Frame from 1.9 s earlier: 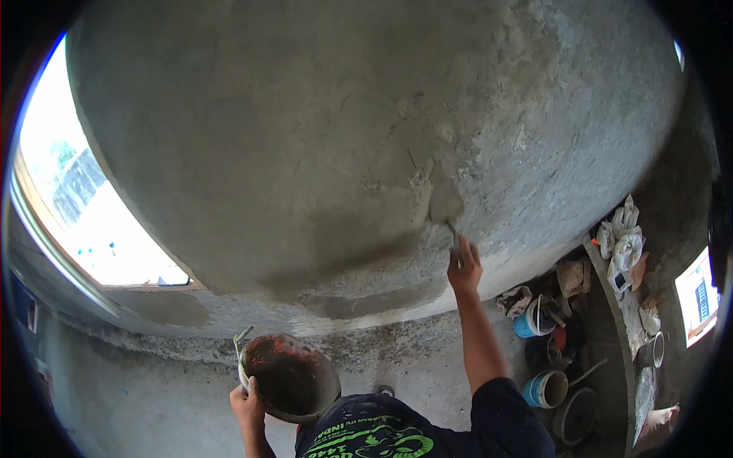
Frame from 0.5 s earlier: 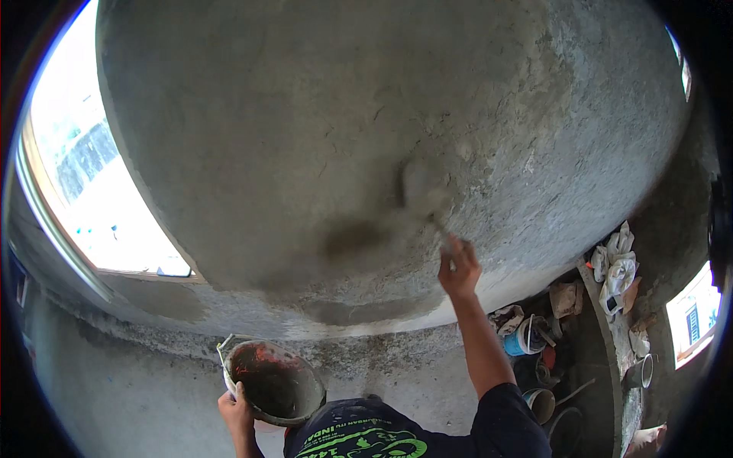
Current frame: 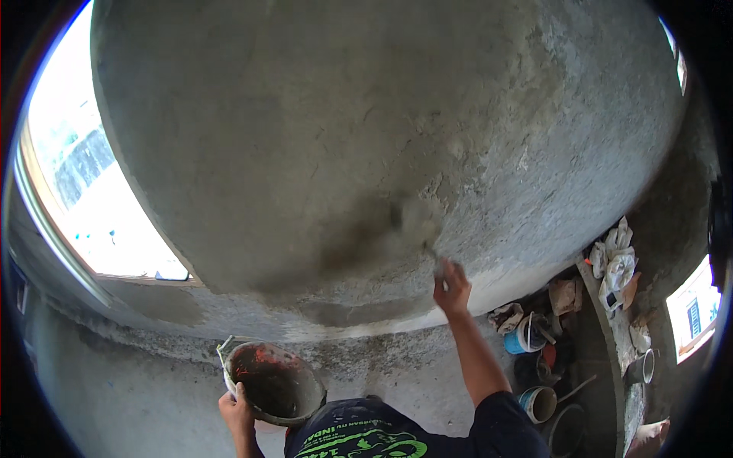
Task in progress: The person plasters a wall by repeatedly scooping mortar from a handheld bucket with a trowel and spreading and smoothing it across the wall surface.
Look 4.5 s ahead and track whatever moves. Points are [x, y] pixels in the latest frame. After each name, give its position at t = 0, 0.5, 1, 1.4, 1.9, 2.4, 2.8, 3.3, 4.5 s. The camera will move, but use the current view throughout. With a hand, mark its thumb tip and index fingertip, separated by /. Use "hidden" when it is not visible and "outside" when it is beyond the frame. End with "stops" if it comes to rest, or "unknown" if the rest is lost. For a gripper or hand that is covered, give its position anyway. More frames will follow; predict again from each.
red mortar bucket: [275, 384] [280, 384] [303, 385] [342, 380] [356, 376] [339, 385] [314, 387] [299, 393] [283, 397]
mortar-covered steel trowel: [423, 234] [388, 290] [372, 372] [367, 377] [374, 382] [368, 375] [393, 335] [401, 231] [450, 243]
left hand: [240, 383]/[248, 394] [245, 385]/[254, 395] [277, 392]/[274, 404] [320, 388]/[314, 401] [342, 380]/[327, 391] [317, 391]/[309, 410] [286, 391]/[283, 407] [266, 398]/[268, 414] [252, 406]/[258, 418]
right hand: [438, 271]/[441, 255] [418, 315]/[409, 300] [405, 384]/[407, 365] [396, 373]/[395, 364] [396, 378]/[397, 368] [402, 368]/[399, 376] [427, 350]/[407, 348] [428, 270]/[435, 251] [459, 276]/[464, 261]

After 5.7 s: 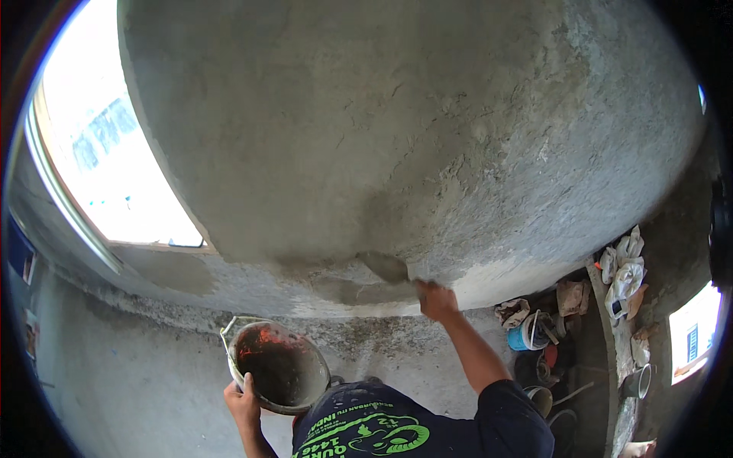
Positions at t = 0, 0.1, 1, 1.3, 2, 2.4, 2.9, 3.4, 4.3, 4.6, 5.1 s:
red mortar bucket: [279, 368] [277, 367] [300, 371] [318, 368] [321, 352] [326, 356] [331, 356] stops
mortar-covered steel trowel: [395, 273] [395, 301] [397, 263] [412, 301] [349, 359] [347, 368] [358, 359] [363, 358] [484, 208] [479, 165] [477, 163]
left hand: [249, 375]/[253, 389] [246, 375]/[250, 388] [275, 383]/[281, 390] [290, 382]/[294, 391] [299, 359]/[297, 382] [308, 362]/[302, 383] [307, 361]/[300, 381] [308, 353]/[299, 372] [300, 354]/[296, 373] [302, 357]/[302, 375] [297, 360]/[300, 378]
right hand: [422, 299]/[419, 283] [415, 322]/[417, 307] [423, 288]/[423, 271] [431, 324]/[433, 305] [368, 352]/[372, 344] [365, 359]/[370, 358] [393, 348]/[390, 363] [396, 352]/[392, 363] [502, 255]/[485, 242] [494, 220]/[505, 198] [488, 219]/[498, 195]

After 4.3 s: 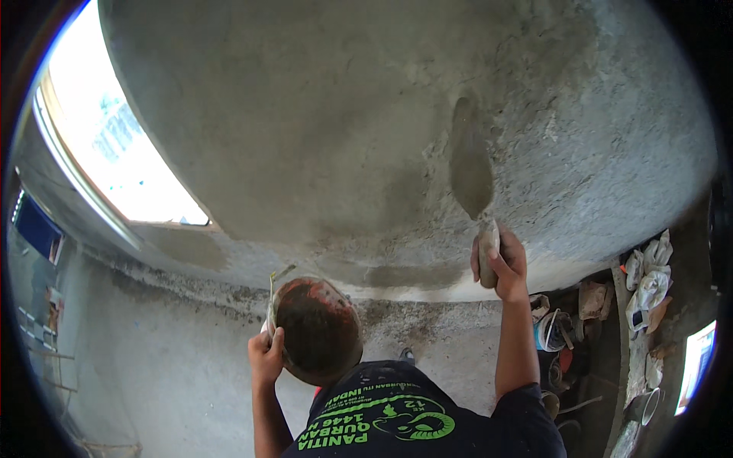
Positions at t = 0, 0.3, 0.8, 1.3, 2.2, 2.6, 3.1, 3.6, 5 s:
red mortar bucket: [316, 330] [319, 332] [316, 334] [313, 334] [309, 341] [304, 341] [304, 342] [308, 341] [310, 339]
mortar-covered steel trowel: [474, 192] [474, 144] [474, 142] [446, 141] [393, 186] [495, 124] [481, 107] [467, 113] [385, 339]
left hand: [280, 331]/[276, 348] [282, 334]/[281, 350] [279, 336]/[280, 353] [278, 334]/[279, 351] [273, 342]/[276, 358] [269, 342]/[272, 359] [269, 344]/[272, 362] [272, 342]/[275, 358] [279, 340]/[277, 343]
right hand: [491, 248]/[476, 231] [493, 207]/[503, 182] [487, 205]/[497, 179] [463, 208]/[468, 181] [431, 227]/[423, 203] [523, 185]/[525, 158] [502, 180]/[510, 150] [478, 187]/[484, 157] [413, 359]/[417, 330]

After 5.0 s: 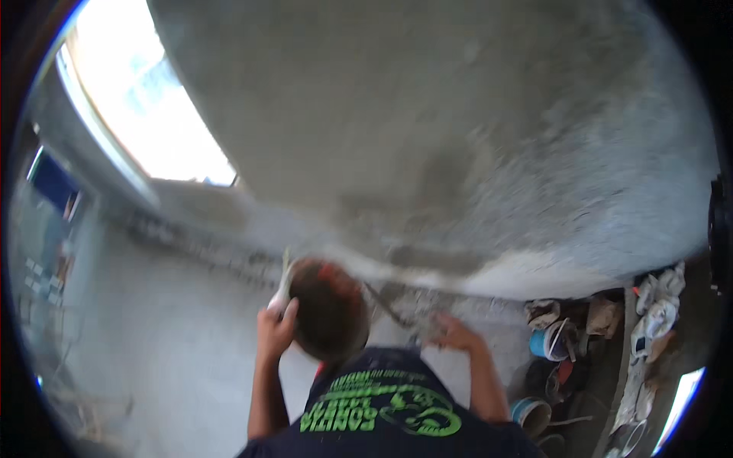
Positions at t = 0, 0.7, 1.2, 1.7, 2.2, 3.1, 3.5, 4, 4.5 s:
red mortar bucket: [326, 309] [337, 300] [340, 297] [335, 300] [330, 305] stops
mortar-covered steel trowel: [400, 319] [372, 313] [354, 324] [376, 309] [384, 294] [467, 131] [480, 117] [459, 116] [467, 109]
left hand: [295, 306]/[292, 309] [318, 302]/[305, 317] [317, 299]/[304, 314] [309, 298]/[299, 317] [300, 306]/[297, 323] [287, 305]/[291, 322] stops
right hand: [425, 343]/[433, 314] [396, 322]/[400, 314] [384, 324]/[376, 312] [415, 315]/[408, 323] [427, 303]/[419, 306] [493, 199]/[510, 170] [488, 184]/[504, 161] [474, 184]/[487, 158] [476, 178]/[491, 151]

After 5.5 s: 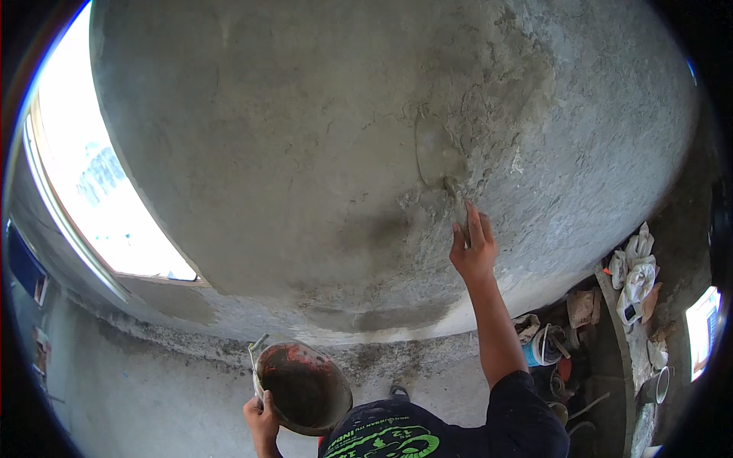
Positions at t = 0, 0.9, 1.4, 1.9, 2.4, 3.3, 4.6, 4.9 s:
mortar-covered steel trowel: [443, 172] [437, 164] [438, 159] [451, 171] [455, 177] [383, 235] [403, 183] [373, 261]
right hand: [459, 231]/[469, 208] [442, 229]/[450, 203] [449, 227]/[460, 199] [463, 234]/[474, 210] [462, 242]/[475, 219] [423, 272]/[418, 250] [422, 247]/[429, 221] [415, 290]/[401, 268]

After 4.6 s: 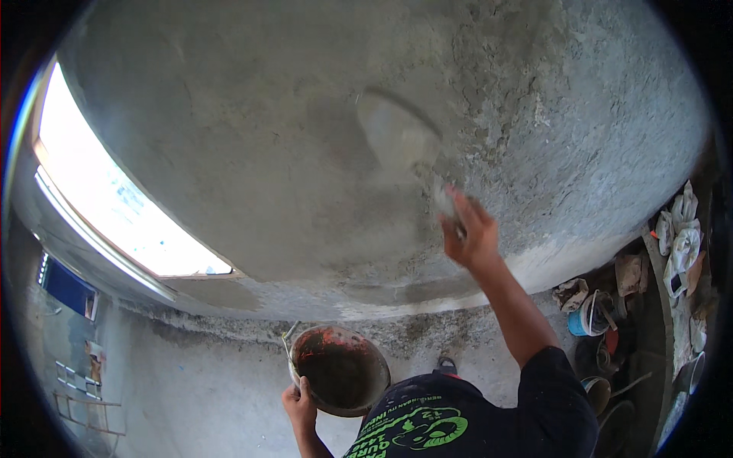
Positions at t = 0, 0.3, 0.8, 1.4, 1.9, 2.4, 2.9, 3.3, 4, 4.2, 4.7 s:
red mortar bucket: [340, 370] [339, 373] [348, 369] [373, 363] [393, 363] [385, 371] [346, 416] [323, 433] [363, 394] [381, 375] [387, 346]
mortar-covered steel trowel: [411, 152] [396, 239] [476, 230] [479, 285] [479, 317] [425, 369] [372, 424] [357, 437] [401, 389] [417, 371] [440, 324]
left hand: [304, 379]/[313, 388] [302, 382]/[311, 390] [311, 378]/[317, 394] [343, 372]/[352, 384] [367, 370]/[371, 384] [364, 379]/[361, 392] [331, 424]/[325, 437] [304, 439]/[305, 450] [337, 402]/[338, 416] [354, 384]/[354, 401] [359, 352]/[356, 367]
right hand: [442, 221]/[445, 192] [445, 267]/[427, 245] [485, 268]/[491, 251] [502, 377]/[506, 377] [497, 331]/[499, 332] [465, 362]/[465, 347] [389, 416]/[390, 410] [384, 424]/[395, 428] [428, 378]/[432, 388] [446, 361]/[449, 371] [482, 321]/[472, 337]

